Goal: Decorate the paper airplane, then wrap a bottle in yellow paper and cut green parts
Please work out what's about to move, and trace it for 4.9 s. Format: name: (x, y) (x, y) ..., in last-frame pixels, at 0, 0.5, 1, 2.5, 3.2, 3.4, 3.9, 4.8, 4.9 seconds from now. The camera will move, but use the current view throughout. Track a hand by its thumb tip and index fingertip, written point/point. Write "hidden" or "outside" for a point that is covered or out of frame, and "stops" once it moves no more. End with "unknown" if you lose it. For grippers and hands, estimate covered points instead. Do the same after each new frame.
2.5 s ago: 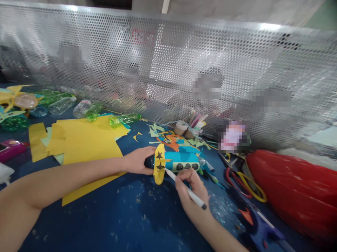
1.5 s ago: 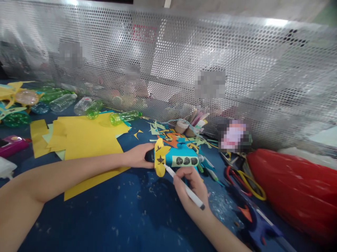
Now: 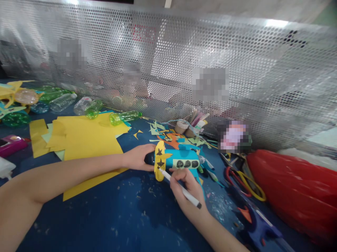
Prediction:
right hand: (172, 177)/(175, 183) (173, 176)/(176, 183) (174, 175)/(178, 183) (179, 172)/(181, 182) stops

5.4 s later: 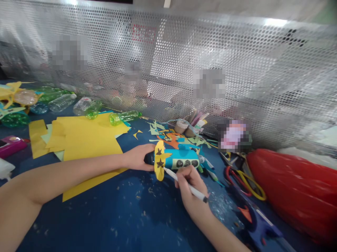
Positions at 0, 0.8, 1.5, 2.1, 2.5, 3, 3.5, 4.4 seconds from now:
white marker with black end: (186, 185) (187, 185) (186, 184) (186, 185) (186, 185) (187, 185) (192, 182) (167, 202)
left hand: (157, 169)/(163, 152) (157, 169)/(163, 152) (157, 170)/(163, 152) (158, 169)/(163, 152) (158, 169)/(162, 152) (157, 169)/(162, 152) (157, 168)/(162, 151) (154, 164)/(157, 141)
right hand: (178, 172)/(181, 183) (180, 172)/(182, 183) (179, 172)/(181, 182) (179, 173)/(182, 182) (178, 172)/(181, 183) (180, 172)/(182, 182) (189, 168)/(186, 179) (153, 204)/(156, 201)

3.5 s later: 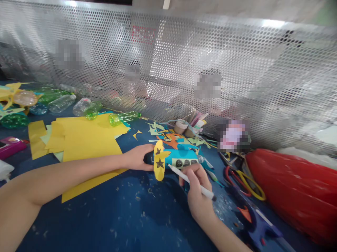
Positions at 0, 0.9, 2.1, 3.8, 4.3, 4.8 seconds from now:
blue and yellow bottle airplane: (174, 157) (172, 156) (171, 153) hidden (58, 98) (62, 104)
white marker with black end: (192, 182) (167, 202) (165, 201) hidden hidden (220, 157)
left hand: (157, 169)/(162, 152) (154, 165)/(157, 142) (153, 159)/(156, 139) unknown
right hand: (188, 168)/(186, 179) (152, 204)/(156, 202) (154, 200)/(157, 204) unknown

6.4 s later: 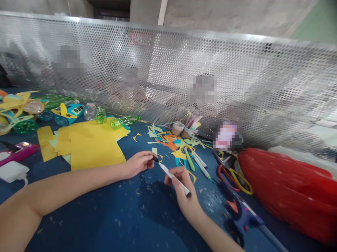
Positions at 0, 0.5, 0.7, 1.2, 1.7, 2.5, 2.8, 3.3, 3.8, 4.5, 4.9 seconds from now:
white marker with black end: (174, 179) (169, 178) (162, 180) (162, 182) (211, 162) (208, 164) stops
black marker cap: (155, 159) (152, 162) (144, 166) (144, 171) hidden hidden hidden hidden hidden hidden hidden
clear plastic bottle with red and white label: (90, 111) (90, 111) (90, 111) (90, 111) (90, 111) (89, 110) (90, 109) (153, 123) (168, 148) stops
left hand: (157, 157)/(157, 157) (153, 150)/(154, 161) (153, 148)/(151, 165) (154, 151)/(154, 167) (137, 127)/(139, 135) (95, 115)/(92, 113) (90, 112)/(87, 110) (133, 126)/(137, 121) (151, 145)/(152, 136) (115, 172)/(131, 161) (110, 158)/(127, 154)
right hand: (174, 176)/(171, 177) (166, 176)/(162, 175) (160, 181)/(154, 177) (157, 183)/(148, 177) (206, 161)/(202, 157) (175, 169)/(171, 168) (173, 170)/(169, 171) (171, 172)/(166, 169) stops

